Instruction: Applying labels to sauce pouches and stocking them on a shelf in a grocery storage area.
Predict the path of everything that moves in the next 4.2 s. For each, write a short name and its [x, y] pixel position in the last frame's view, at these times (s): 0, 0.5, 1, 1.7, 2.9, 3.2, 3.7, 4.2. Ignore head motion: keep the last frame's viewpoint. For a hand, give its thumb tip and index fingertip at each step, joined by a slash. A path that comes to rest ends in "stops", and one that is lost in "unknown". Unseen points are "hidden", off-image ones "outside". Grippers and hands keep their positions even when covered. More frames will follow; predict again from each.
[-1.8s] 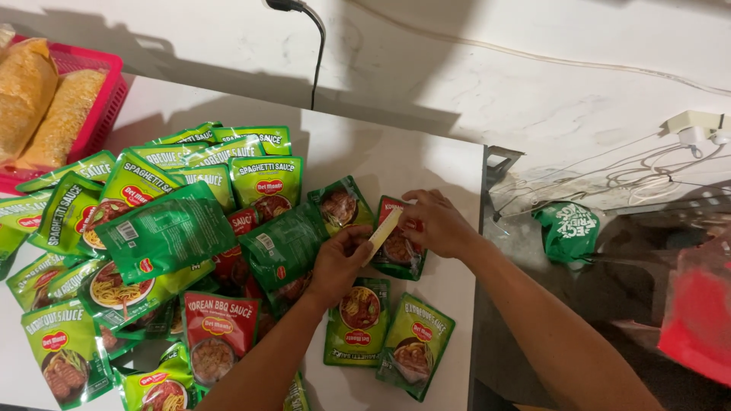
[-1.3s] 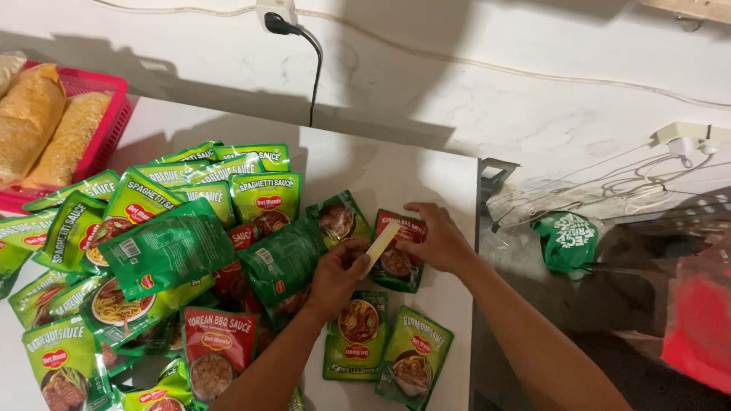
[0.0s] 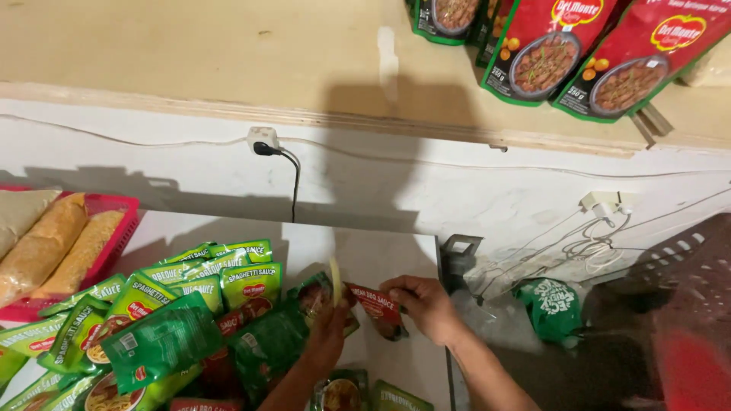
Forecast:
pale yellow label strip: [336, 281] [395, 247] [405, 23] outside hidden hidden hidden [382, 94]
red Korean BBQ sauce pouch: [380, 311] [406, 273] [439, 82] [426, 34] [433, 51] [439, 46] [437, 47] [411, 43]
left hand: [341, 301]/[350, 296] [368, 251]/[373, 254] [368, 17]/[384, 15] outside [407, 93]/[396, 58] [411, 87]/[393, 72] [418, 102]/[393, 81] [384, 92]/[369, 80]
right hand: [393, 293]/[384, 290] [448, 246]/[440, 238] [517, 103]/[547, 68] [391, 176]/[402, 127] [387, 170]/[401, 133] stops

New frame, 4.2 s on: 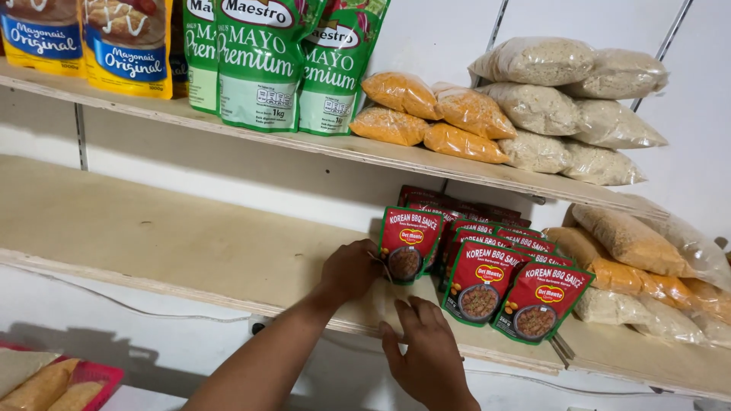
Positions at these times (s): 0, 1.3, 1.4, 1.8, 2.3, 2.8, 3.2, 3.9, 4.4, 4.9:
pale yellow label strip: [386, 272] [388, 286] [389, 285] [394, 288] [395, 286] [395, 285] [385, 263] outside outside outside
red Korean BBQ sauce pouch: [408, 244] [412, 252] [413, 251] [423, 256] [427, 253] [427, 253] [434, 250] [434, 250] hidden hidden
left hand: [388, 271]/[378, 261] [385, 272]/[387, 262] [386, 272]/[390, 261] [397, 273]/[403, 266] [400, 274]/[399, 266] [402, 276]/[401, 266] [385, 272]/[386, 269] outside outside outside
right hand: [386, 329]/[399, 301] [383, 334]/[400, 305] [383, 334]/[400, 305] [384, 335]/[400, 306] [384, 329]/[400, 305] [384, 329]/[399, 306] [383, 326]/[400, 302] outside outside outside

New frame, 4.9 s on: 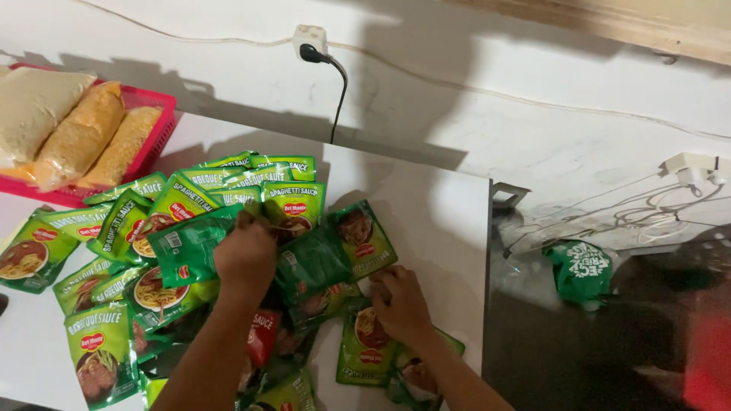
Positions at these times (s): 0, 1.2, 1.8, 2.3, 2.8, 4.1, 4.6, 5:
pale yellow label strip: [252, 210] [407, 234] [397, 249] [407, 253] [409, 251] [404, 256] stops
left hand: [261, 233]/[260, 237] [395, 236]/[412, 235] [395, 246]/[397, 229] [400, 257]/[405, 245] [402, 258]/[405, 246] [394, 256]/[402, 246] stops
right hand: [375, 291]/[376, 281] [429, 263]/[426, 264] [411, 262]/[416, 250] [409, 264]/[415, 253] [409, 268]/[408, 256] [428, 263]/[424, 265] [422, 263]/[418, 264] [423, 266]/[420, 268]

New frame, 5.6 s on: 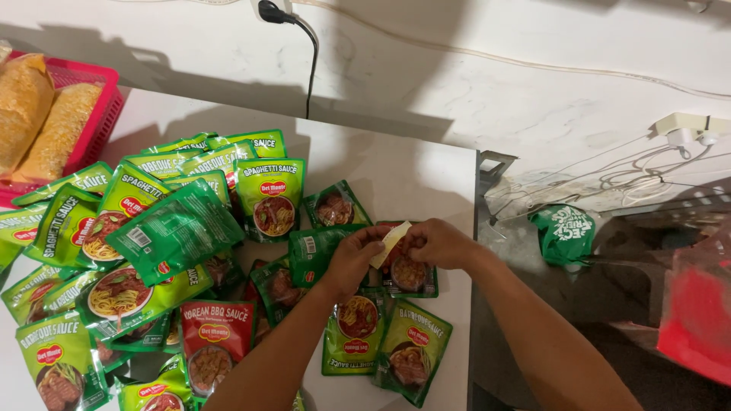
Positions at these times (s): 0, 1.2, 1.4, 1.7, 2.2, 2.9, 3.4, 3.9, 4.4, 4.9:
pale yellow label strip: [391, 243] [389, 235] [380, 223] [395, 227] [501, 113] outside outside outside hidden hidden
red Korean BBQ sauce pouch: [408, 260] [415, 262] [424, 265] [441, 267] [602, 187] outside outside outside outside outside
left hand: [382, 244]/[389, 233] [379, 249]/[392, 241] [388, 244]/[382, 236] [400, 241]/[396, 237] [498, 145]/[497, 145] outside outside outside outside outside
right hand: [414, 256]/[408, 253] [433, 234]/[430, 235] [445, 237]/[440, 236] [458, 241]/[455, 243] [595, 152]/[576, 147] outside [644, 4]/outside [645, 4]/outside [635, 15]/outside [629, 16]/[644, 1]

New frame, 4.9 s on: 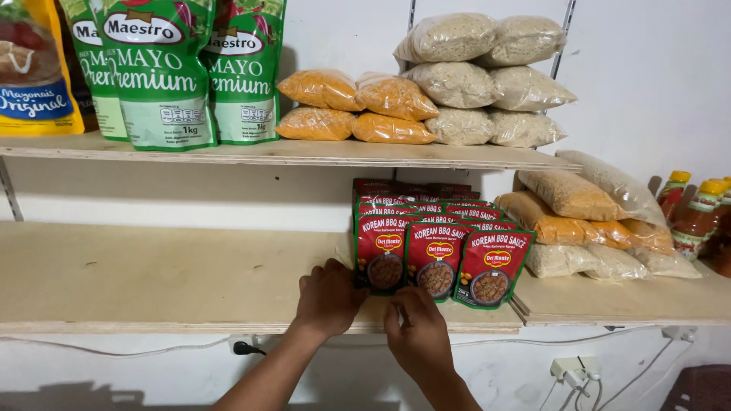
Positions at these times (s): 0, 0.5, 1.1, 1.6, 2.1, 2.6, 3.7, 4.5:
pale yellow label strip: hidden hidden [334, 254] [332, 388] outside outside outside outside
left hand: [363, 291]/[354, 290] [339, 294]/[347, 292] [335, 281]/[346, 271] outside outside outside outside outside
right hand: [390, 306]/[392, 300] [390, 307]/[393, 301] [389, 309]/[393, 302] outside/[365, 407] outside outside outside outside

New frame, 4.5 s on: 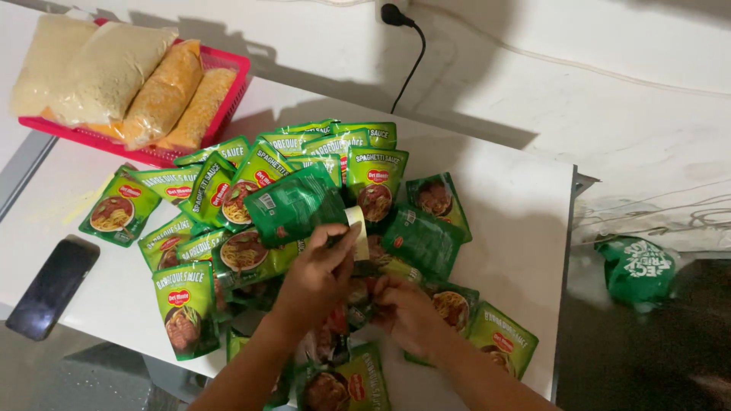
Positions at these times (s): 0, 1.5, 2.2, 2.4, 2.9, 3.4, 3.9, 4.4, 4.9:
pale yellow label strip: [358, 232] [452, 241] [454, 256] [453, 257] [463, 254] [452, 253] [460, 252] [459, 256] [455, 256]
red Korean BBQ sauce pouch: [326, 333] [468, 286] stops
red Korean BBQ sauce pouch: [361, 299] [490, 247] stops
left hand: [351, 254]/[358, 227] [447, 243]/[442, 228] [453, 271]/[449, 248] [455, 276]/[449, 247] [456, 281]/[444, 238] [448, 277]/[452, 261] [465, 283]/[464, 280] [460, 277]/[463, 279] [464, 285]/[470, 276]
right hand: [381, 299]/[382, 293] [504, 265]/[503, 258] [464, 280]/[466, 270] [465, 283]/[465, 271] [466, 288]/[464, 276] [473, 284]/[471, 277] [479, 285]/[470, 284] [474, 284]/[473, 270] [475, 281]/[473, 276]

